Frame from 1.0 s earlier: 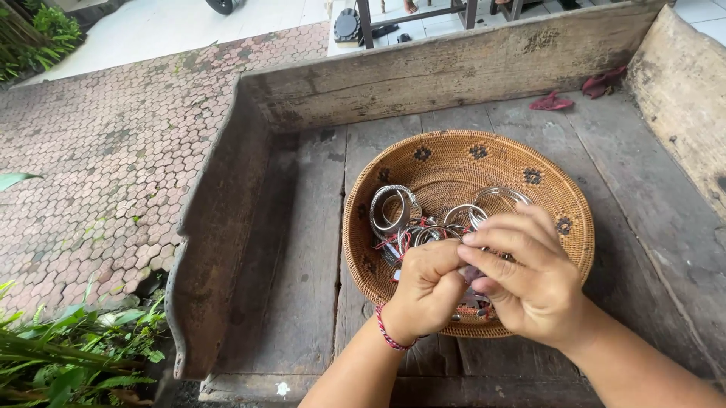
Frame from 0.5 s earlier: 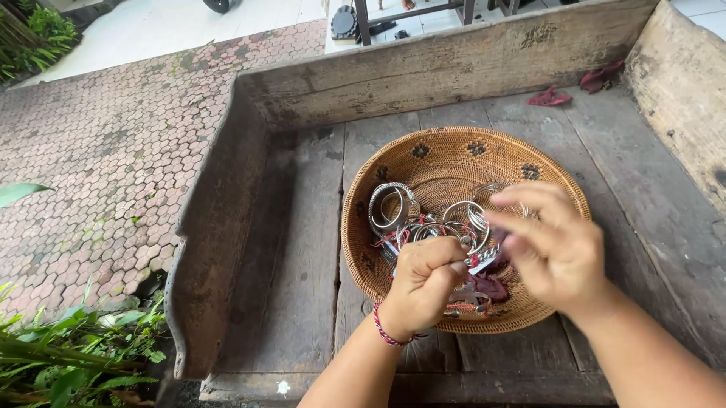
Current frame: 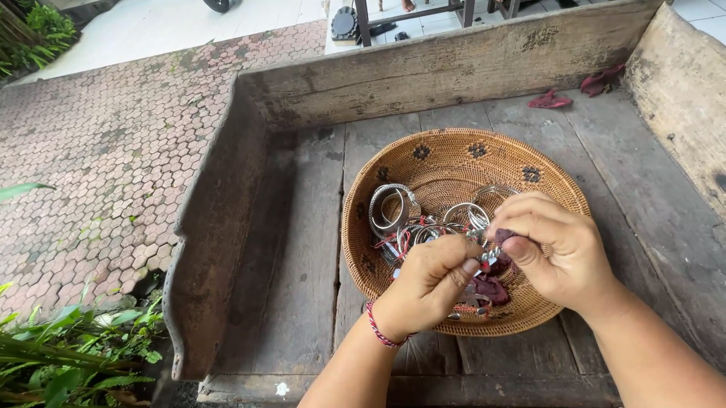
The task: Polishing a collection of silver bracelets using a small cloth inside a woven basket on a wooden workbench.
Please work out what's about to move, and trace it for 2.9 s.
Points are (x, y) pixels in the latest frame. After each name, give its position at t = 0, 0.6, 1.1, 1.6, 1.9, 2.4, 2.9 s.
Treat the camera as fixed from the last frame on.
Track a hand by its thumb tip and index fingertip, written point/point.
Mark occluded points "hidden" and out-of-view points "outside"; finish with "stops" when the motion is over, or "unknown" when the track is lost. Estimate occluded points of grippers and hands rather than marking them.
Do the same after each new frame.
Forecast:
silver chain bracelet with white tag: (484, 248) (497, 253) (488, 247) (479, 241) (463, 243) (467, 246) (474, 245)
small maroon polishing cloth: (505, 237) (507, 230) (482, 257) (501, 232) (480, 250) (496, 235) (507, 220)
left hand: (475, 262)/(480, 270) (480, 264)/(488, 270) (481, 260)/(489, 269) (461, 250)/(458, 270) (467, 253)/(443, 277) (452, 255)/(430, 284) (461, 253)/(425, 274)
right hand: (506, 246)/(490, 241) (515, 236)/(501, 212) (490, 267)/(478, 238) (505, 238)/(494, 220) (486, 257)/(480, 235) (510, 232)/(484, 225) (520, 214)/(494, 221)

